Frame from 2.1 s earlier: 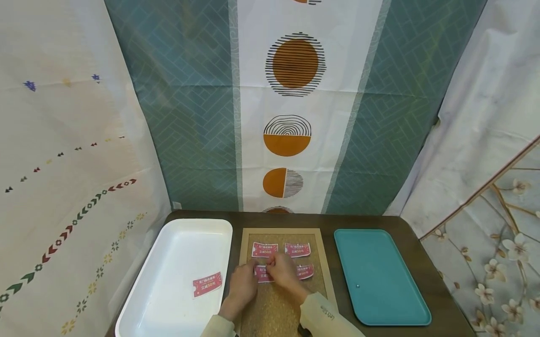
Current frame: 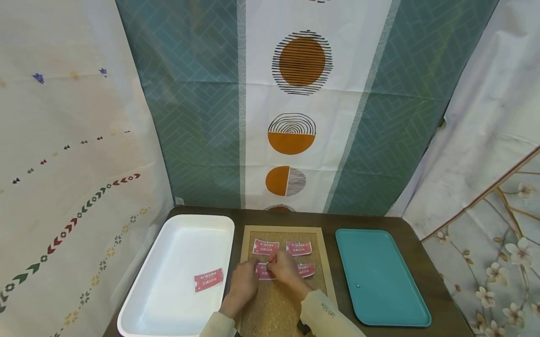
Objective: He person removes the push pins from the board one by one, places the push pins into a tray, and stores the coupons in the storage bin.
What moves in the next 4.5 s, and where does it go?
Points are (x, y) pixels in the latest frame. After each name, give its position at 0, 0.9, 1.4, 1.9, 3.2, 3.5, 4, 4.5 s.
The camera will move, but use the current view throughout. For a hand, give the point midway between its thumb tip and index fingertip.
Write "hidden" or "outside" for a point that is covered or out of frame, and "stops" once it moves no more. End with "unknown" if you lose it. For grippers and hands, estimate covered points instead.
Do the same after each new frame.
pink paper coupon: (265, 271) (264, 272) (264, 271) (264, 272) (269, 272) (268, 266) (263, 256) (247, 252)
small metal push pin: (267, 263) (268, 262) (268, 262) (268, 263) (272, 262) (277, 260) (286, 260) (295, 262)
left hand: (256, 268) (257, 269) (256, 269) (256, 269) (257, 267) (256, 261) (250, 252) (234, 249)
right hand: (266, 265) (266, 265) (266, 264) (266, 265) (269, 263) (274, 261) (284, 261) (293, 264)

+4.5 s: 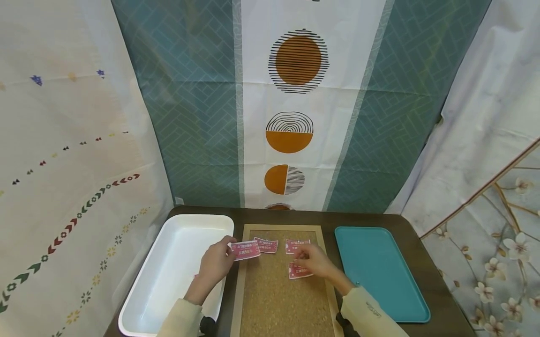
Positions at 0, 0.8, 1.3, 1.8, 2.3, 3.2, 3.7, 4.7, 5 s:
pink paper coupon: (246, 250) (223, 255) (212, 257) (209, 261) (208, 270) (204, 272) stops
small metal push pin: (294, 259) (312, 261) (323, 261) (333, 263) (346, 266) (353, 276) hidden hidden hidden
left hand: (233, 248) (210, 254) (198, 258) (195, 261) (195, 266) (200, 258) (220, 248) (236, 247) (240, 245)
right hand: (293, 261) (311, 263) (322, 262) (331, 264) (345, 268) (349, 273) (329, 259) (304, 251) (299, 249)

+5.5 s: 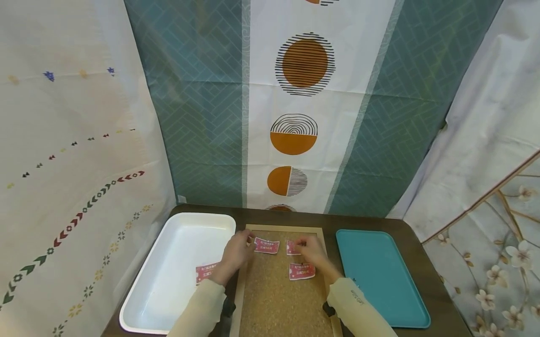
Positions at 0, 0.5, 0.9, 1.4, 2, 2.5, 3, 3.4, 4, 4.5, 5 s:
right hand: (292, 247) (286, 243) (282, 241) (276, 239) (269, 239) (267, 240) stops

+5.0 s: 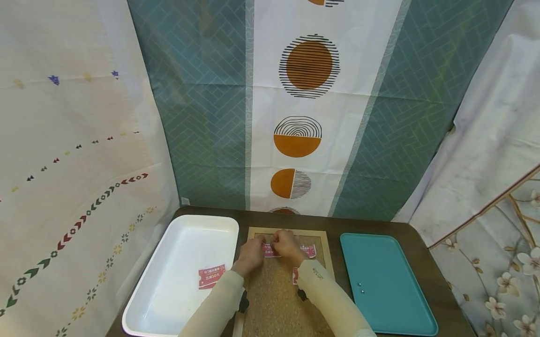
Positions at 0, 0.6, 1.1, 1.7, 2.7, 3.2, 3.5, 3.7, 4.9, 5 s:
pink paper coupon: (269, 250) (269, 251) (270, 250) (270, 245) (262, 244) (258, 242) (256, 241) (254, 243) (238, 247) (237, 247)
small metal push pin: (272, 243) (273, 244) (274, 243) (284, 243) (298, 249) (307, 252) (311, 253) (315, 256) (341, 262) (343, 262)
left hand: (262, 248) (262, 248) (262, 246) (263, 241) (253, 241) (247, 239) (245, 239) (244, 241) (225, 245) (224, 245)
right hand: (269, 245) (269, 245) (272, 244) (280, 245) (298, 252) (306, 254) (310, 256) (313, 258) (339, 263) (341, 264)

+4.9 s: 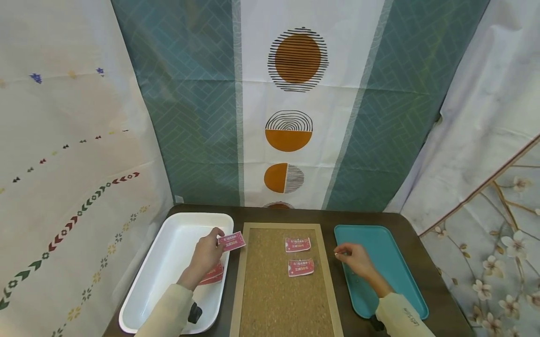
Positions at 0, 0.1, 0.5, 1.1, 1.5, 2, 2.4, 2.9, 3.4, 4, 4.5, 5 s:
pink paper coupon: (232, 242) (231, 242) (222, 245) (214, 255) (214, 258) (213, 260) (213, 263) stops
small metal push pin: (335, 253) (337, 253) (345, 257) (351, 262) (353, 265) (354, 269) (355, 271) (356, 272) hidden hidden hidden hidden
left hand: (220, 241) (219, 241) (210, 247) (202, 256) (201, 260) (201, 262) (200, 264) (198, 265) (210, 249) (240, 244) (257, 250) (274, 256)
right hand: (333, 254) (335, 255) (343, 258) (350, 264) (352, 266) (353, 269) (355, 273) (355, 271) (345, 262) (326, 255) (311, 256) (303, 258)

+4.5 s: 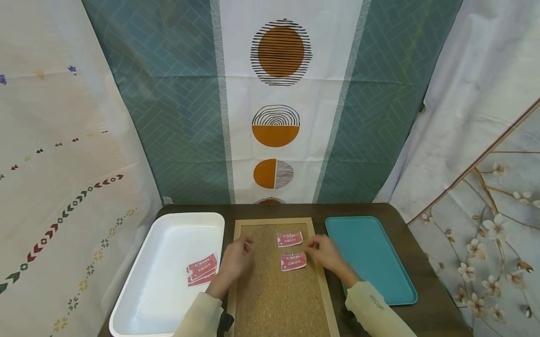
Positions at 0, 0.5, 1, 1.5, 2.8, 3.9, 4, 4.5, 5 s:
left hand: (249, 247) (266, 252) (278, 257) (280, 259) stops
right hand: (303, 249) (296, 252) (291, 255) stops

